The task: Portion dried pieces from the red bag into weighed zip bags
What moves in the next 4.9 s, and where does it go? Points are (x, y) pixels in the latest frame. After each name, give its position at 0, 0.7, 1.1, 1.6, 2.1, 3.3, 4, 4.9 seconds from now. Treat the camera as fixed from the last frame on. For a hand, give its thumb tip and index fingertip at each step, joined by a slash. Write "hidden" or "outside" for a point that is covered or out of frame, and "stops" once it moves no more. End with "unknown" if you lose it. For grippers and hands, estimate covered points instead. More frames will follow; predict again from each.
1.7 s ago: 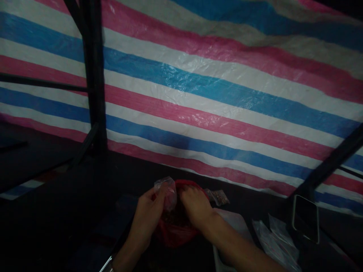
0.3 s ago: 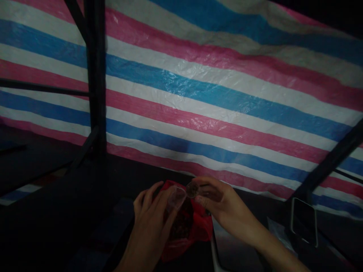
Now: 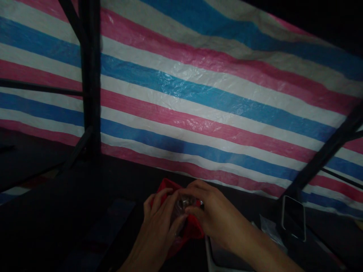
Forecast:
red plastic bag of dried pieces: (180, 222) (180, 222) (180, 222) (180, 222) (180, 222) (180, 222) (180, 222) (170, 224)
small clear zip bag: (180, 206) (179, 204) (156, 203) (152, 221) hidden (167, 228) (149, 227) (146, 218)
small clear scoop: (188, 202) (184, 200) hidden hidden hidden (171, 221) (174, 217) hidden
left hand: (177, 209)/(179, 194) (177, 209)/(178, 189) (159, 193)/(154, 182) (160, 219)/(157, 197) unknown
right hand: (187, 206)/(171, 197) (188, 204)/(172, 199) (181, 215)/(166, 206) (188, 216)/(172, 215) (177, 225)/(165, 226) (185, 229)/(157, 218) (182, 214)/(168, 213) (170, 226)/(159, 216)

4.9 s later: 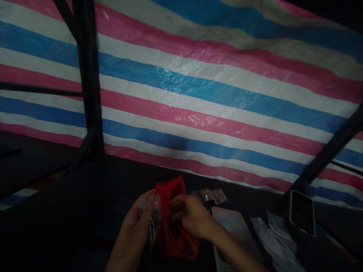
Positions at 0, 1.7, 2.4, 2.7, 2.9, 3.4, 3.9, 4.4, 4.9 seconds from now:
small clear zip bag: (152, 215) (158, 233) (158, 221) (166, 220) (169, 223) (167, 222) (168, 223) (169, 223) (168, 220)
small clear scoop: hidden hidden (178, 208) (175, 208) (174, 215) (175, 213) (174, 217) (178, 212) (184, 209)
left hand: (157, 193)/(158, 191) (165, 224)/(163, 219) (166, 210)/(163, 203) (170, 211)/(172, 208) (172, 215)/(172, 206) (175, 218)/(169, 205) (171, 224)/(166, 205) (174, 224)/(172, 209) (170, 223)/(164, 203)
right hand: (177, 223)/(164, 213) (185, 226)/(172, 224) (179, 218)/(177, 205) (180, 217)/(174, 204) (182, 222)/(163, 222) (185, 223)/(166, 219) (179, 233)/(160, 216) (186, 218)/(165, 209) (184, 218)/(174, 197)

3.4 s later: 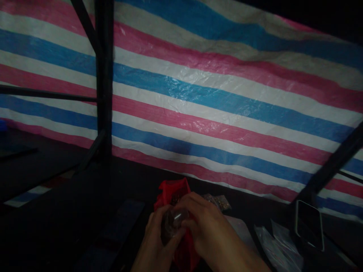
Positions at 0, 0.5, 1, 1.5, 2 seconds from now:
small clear zip bag: (171, 226) (172, 226) (173, 227) (172, 224) (148, 211)
small clear scoop: (180, 217) (178, 220) (183, 216) (188, 213) hidden
left hand: (179, 222)/(172, 209) (174, 227)/(170, 208) (178, 228)/(176, 213) (174, 226)/(168, 206) (161, 209)/(147, 197)
right hand: (189, 227)/(171, 222) (184, 237)/(165, 219) (190, 222)/(170, 212) (188, 222)/(179, 201) (186, 217)/(175, 207)

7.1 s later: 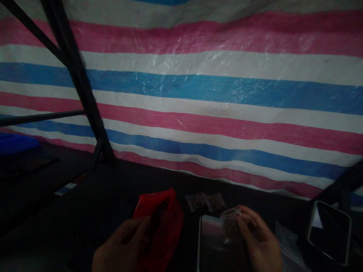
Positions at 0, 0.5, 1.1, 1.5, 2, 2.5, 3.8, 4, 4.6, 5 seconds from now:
small clear zip bag: (231, 225) (224, 241) (222, 243) (222, 243) (222, 243) (226, 239) (170, 226) (170, 227) (217, 235) (222, 251)
left hand: (147, 222)/(149, 224) (157, 194)/(154, 182) (145, 195)/(145, 194) (139, 195)/(140, 193) (140, 211)/(139, 198) unknown
right hand: (237, 214)/(237, 208) (229, 222)/(227, 217) (185, 234)/(177, 229) (196, 215)/(189, 208) (218, 222)/(217, 207) (223, 237)/(224, 216) (180, 235)/(166, 210) (179, 234)/(168, 210) (213, 240)/(215, 214) (235, 239)/(236, 218)

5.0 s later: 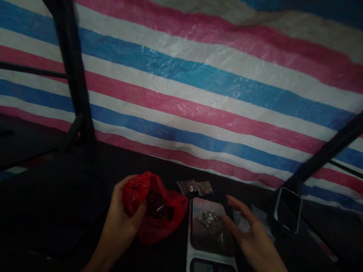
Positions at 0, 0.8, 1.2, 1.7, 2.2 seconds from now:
small clear zip bag: (212, 225) (212, 225) (212, 225) (219, 201) (156, 201)
left hand: (145, 195)/(135, 178) (140, 193)/(128, 177) (140, 193)/(128, 177) (140, 194)/(128, 177) (134, 198)/(127, 178)
right hand: (224, 214)/(223, 199) (223, 213)/(219, 203) (221, 215)/(217, 202) (213, 204)/(213, 190) (167, 206)/(156, 190)

